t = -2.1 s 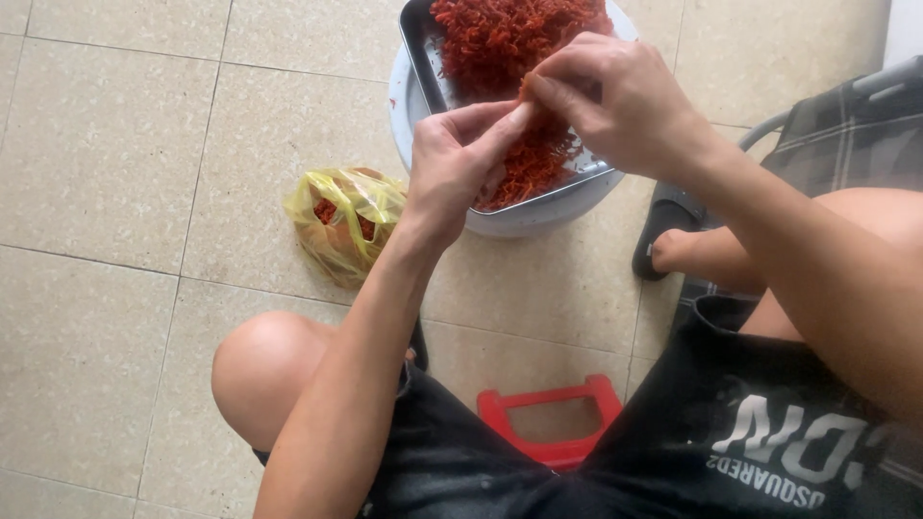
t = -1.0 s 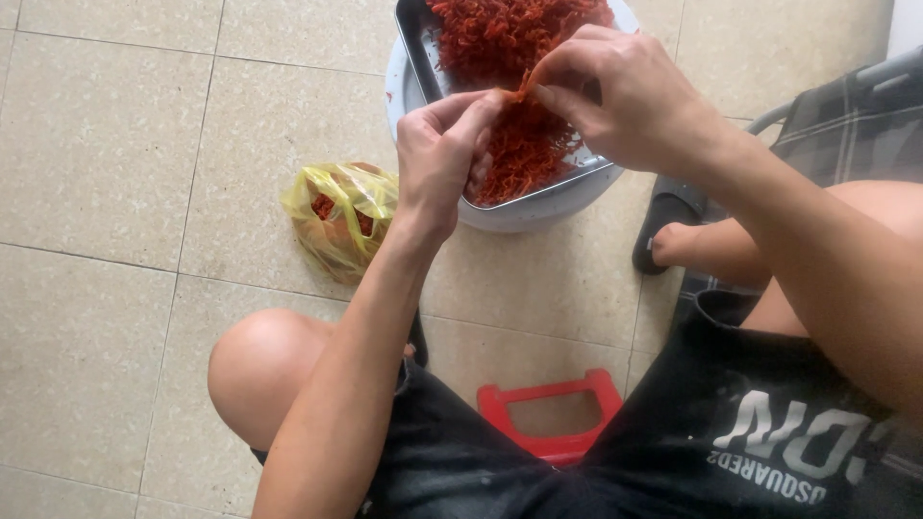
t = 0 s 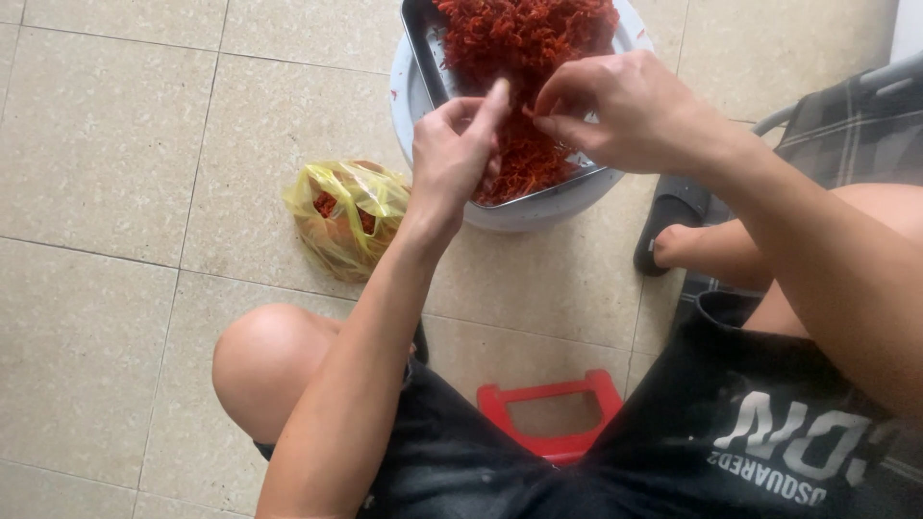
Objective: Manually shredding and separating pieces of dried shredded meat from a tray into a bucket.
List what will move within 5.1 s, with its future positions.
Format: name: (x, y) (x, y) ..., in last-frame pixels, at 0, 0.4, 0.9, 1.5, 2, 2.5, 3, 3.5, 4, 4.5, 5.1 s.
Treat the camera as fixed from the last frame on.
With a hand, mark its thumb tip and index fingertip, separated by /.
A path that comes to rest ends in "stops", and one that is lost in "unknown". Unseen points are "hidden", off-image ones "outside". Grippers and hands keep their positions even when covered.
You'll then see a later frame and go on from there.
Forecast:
clump of red dried shredded meat: (515, 112) (497, 136) (520, 75) (517, 77) (490, 77) (537, 93) (533, 97) (524, 79) (530, 91) (528, 85) (524, 74)
left hand: (503, 92)/(506, 112) (467, 70)/(521, 72) (516, 90)/(525, 92) (514, 91)/(519, 98) (480, 79)/(486, 77) (530, 103)/(533, 82) (518, 105)/(524, 88) (521, 107)/(531, 70) (516, 98)/(512, 69) (517, 103)/(514, 66) (508, 93)/(517, 89)
right hand: (550, 120)/(546, 105) (511, 132)/(510, 119) (540, 66)/(535, 72) (528, 75)/(525, 71) (575, 11)/(561, 34) (542, 66)/(546, 63) (564, 31)/(562, 35) (534, 92)/(530, 86) (548, 78)/(537, 68) (547, 78)/(543, 72) (541, 82)/(534, 76)

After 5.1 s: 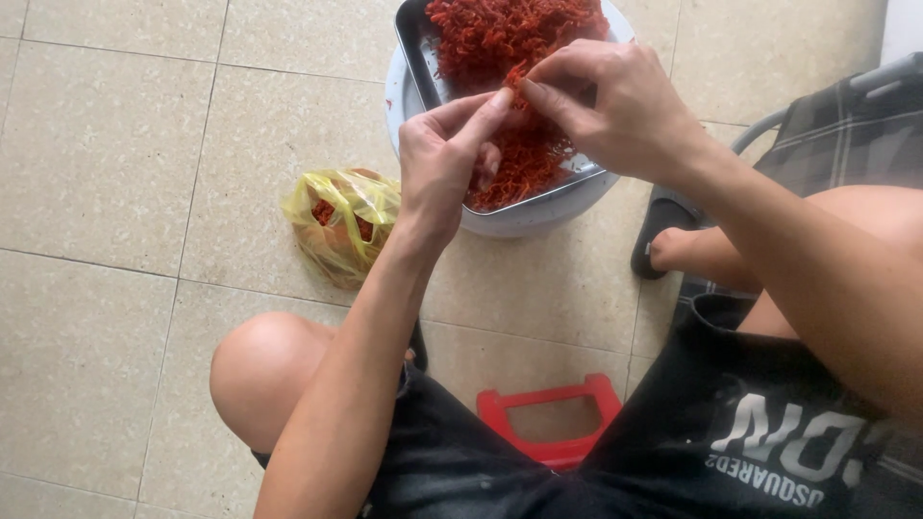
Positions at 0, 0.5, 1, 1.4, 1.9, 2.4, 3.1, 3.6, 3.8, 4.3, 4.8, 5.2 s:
clump of red dried shredded meat: (515, 82) (504, 89) (509, 97) (515, 99) (504, 110) (497, 125) (498, 119) (524, 89) (528, 93) (532, 95) (506, 90) (510, 96)
left hand: (500, 102)/(508, 97) (496, 110)/(501, 99) (491, 107)/(503, 98) (507, 116)/(517, 109) (490, 118)/(500, 116) (484, 104)/(499, 140) (482, 84)/(524, 100) (504, 110)/(501, 80) (522, 119)/(522, 98) (520, 109)/(535, 112) (503, 103)/(504, 87) (513, 116)/(513, 98)
right hand: (532, 90)/(526, 84) (565, 30)/(558, 33) (533, 109)/(535, 90) (535, 107)/(525, 99) (551, 79)/(548, 80) (542, 117)/(531, 100) (519, 107)/(522, 105) (542, 73)/(548, 70) (538, 77)/(545, 75) (532, 74)/(535, 72) (527, 93)/(517, 83) (536, 98)/(528, 99)

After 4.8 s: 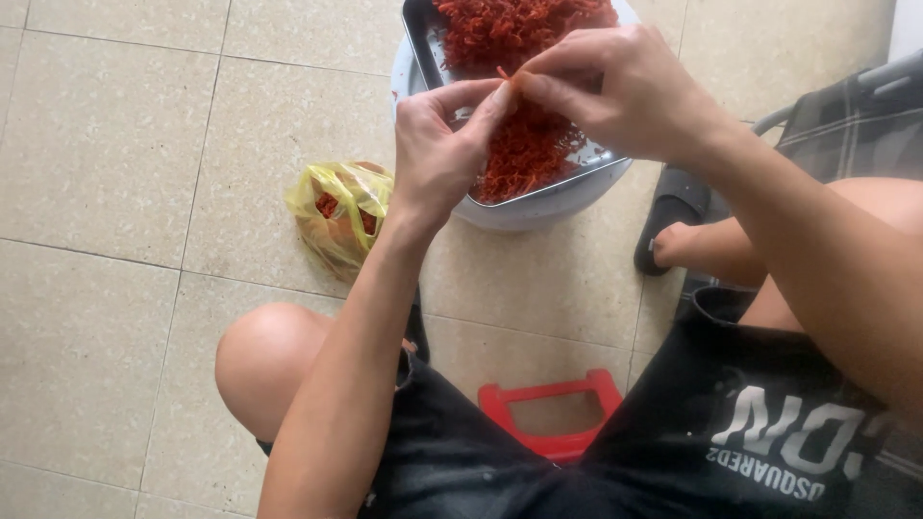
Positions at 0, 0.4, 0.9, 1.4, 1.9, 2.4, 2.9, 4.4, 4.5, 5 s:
clump of red dried shredded meat: (513, 82) (517, 88) (523, 98) (521, 100) (509, 88) (517, 80) (522, 81) (566, 114) (561, 108) (581, 92)
left hand: (511, 95)/(511, 79) (520, 109)/(520, 90) (519, 116)/(530, 106) (518, 123)/(525, 106) (503, 94)/(505, 79) (513, 99)/(518, 78) (514, 100)/(521, 83) (564, 68)/(580, 119) (546, 51)/(588, 90) (570, 74)/(592, 50)
right hand: (535, 85)/(524, 75) (543, 91)/(535, 91) (551, 103)/(537, 99) (533, 90)/(532, 95) (529, 101)/(523, 95) (548, 74)/(543, 72) (546, 85)/(544, 82) (603, 98)/(597, 89) (596, 102)/(589, 88) (584, 104)/(596, 88)

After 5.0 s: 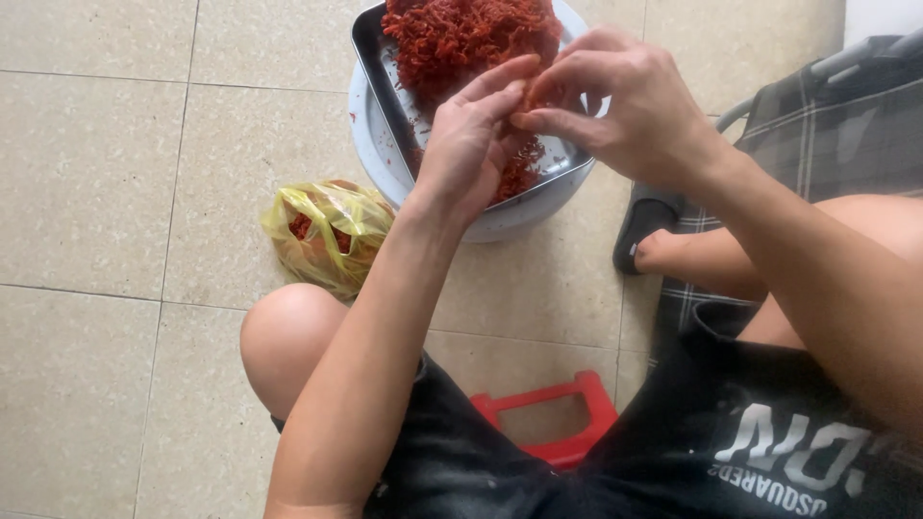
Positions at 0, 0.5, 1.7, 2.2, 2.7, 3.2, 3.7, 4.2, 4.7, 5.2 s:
clump of red dried shredded meat: (526, 104) (546, 81) (535, 85) (548, 109) (534, 111) (522, 124) (536, 87) (537, 107) (518, 102) (543, 82)
left hand: (514, 87)/(535, 61) (540, 92)/(556, 85) (537, 100)/(540, 88) (539, 124)/(535, 121) (523, 103)/(539, 132) (513, 66)/(571, 86) (514, 84)/(522, 71) (543, 128)/(540, 87) (509, 91)/(527, 92) (522, 117)/(532, 84)
right hand: (529, 116)/(539, 99) (555, 58)/(542, 72) (544, 90)/(546, 75) (568, 112)/(563, 96) (564, 98)/(562, 107) (533, 129)/(539, 118) (551, 68)/(556, 71) (586, 24)/(587, 39) (532, 112)/(532, 88) (582, 30)/(574, 48)

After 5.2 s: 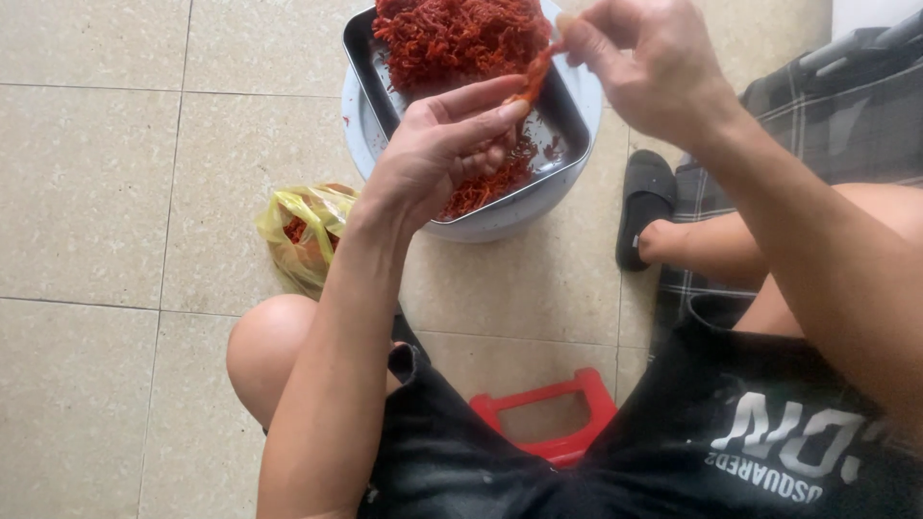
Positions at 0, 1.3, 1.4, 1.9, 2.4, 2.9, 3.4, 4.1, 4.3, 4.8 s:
clump of red dried shredded meat: (532, 81) (520, 71) (518, 69) (515, 75) (522, 77) (517, 65) (528, 78) stops
left hand: (513, 116)/(522, 84) (508, 108)/(507, 84) (516, 108)/(516, 89) (511, 109)/(512, 84) (515, 108)/(520, 92) (506, 79)/(517, 80) (474, 78)/(481, 66) (511, 93)/(523, 81) (509, 93)/(522, 79) (510, 96)/(511, 77)
right hand: (569, 29)/(562, 47) (547, 54)/(541, 59) (524, 93)/(524, 74) (533, 88)/(522, 77) (537, 75)/(536, 75) (526, 91)/(524, 86) (549, 75)/(542, 65) (542, 70)/(538, 62) (545, 69)/(537, 63) (541, 64)/(544, 59)

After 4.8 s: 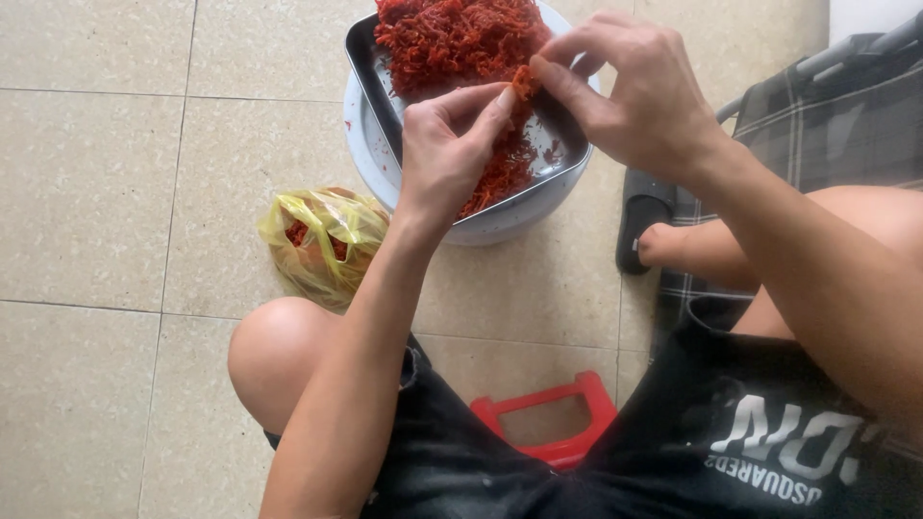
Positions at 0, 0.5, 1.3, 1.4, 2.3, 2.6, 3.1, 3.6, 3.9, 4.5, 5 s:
clump of red dried shredded meat: (524, 82) (520, 91) (524, 84) (522, 85) (521, 86) (521, 94) (519, 70) (527, 84) (528, 88) (492, 75) (515, 90)
left hand: (512, 102)/(513, 83) (520, 112)/(520, 97) (521, 104)/(516, 83) (519, 103)/(516, 84) (518, 106)/(518, 88) (516, 110)/(513, 94) (474, 100)/(475, 90) (517, 95)/(518, 75) (524, 106)/(523, 79) (479, 85)/(477, 71) (495, 91)/(502, 87)
right hand: (542, 70)/(545, 65) (536, 99)/(532, 94) (538, 98)/(536, 93) (535, 101)/(536, 97) (533, 97)/(532, 86) (535, 101)/(538, 97) (543, 83)/(531, 82) (541, 99)/(540, 87) (545, 98)/(534, 94) (580, 58)/(563, 62) (543, 98)/(535, 83)

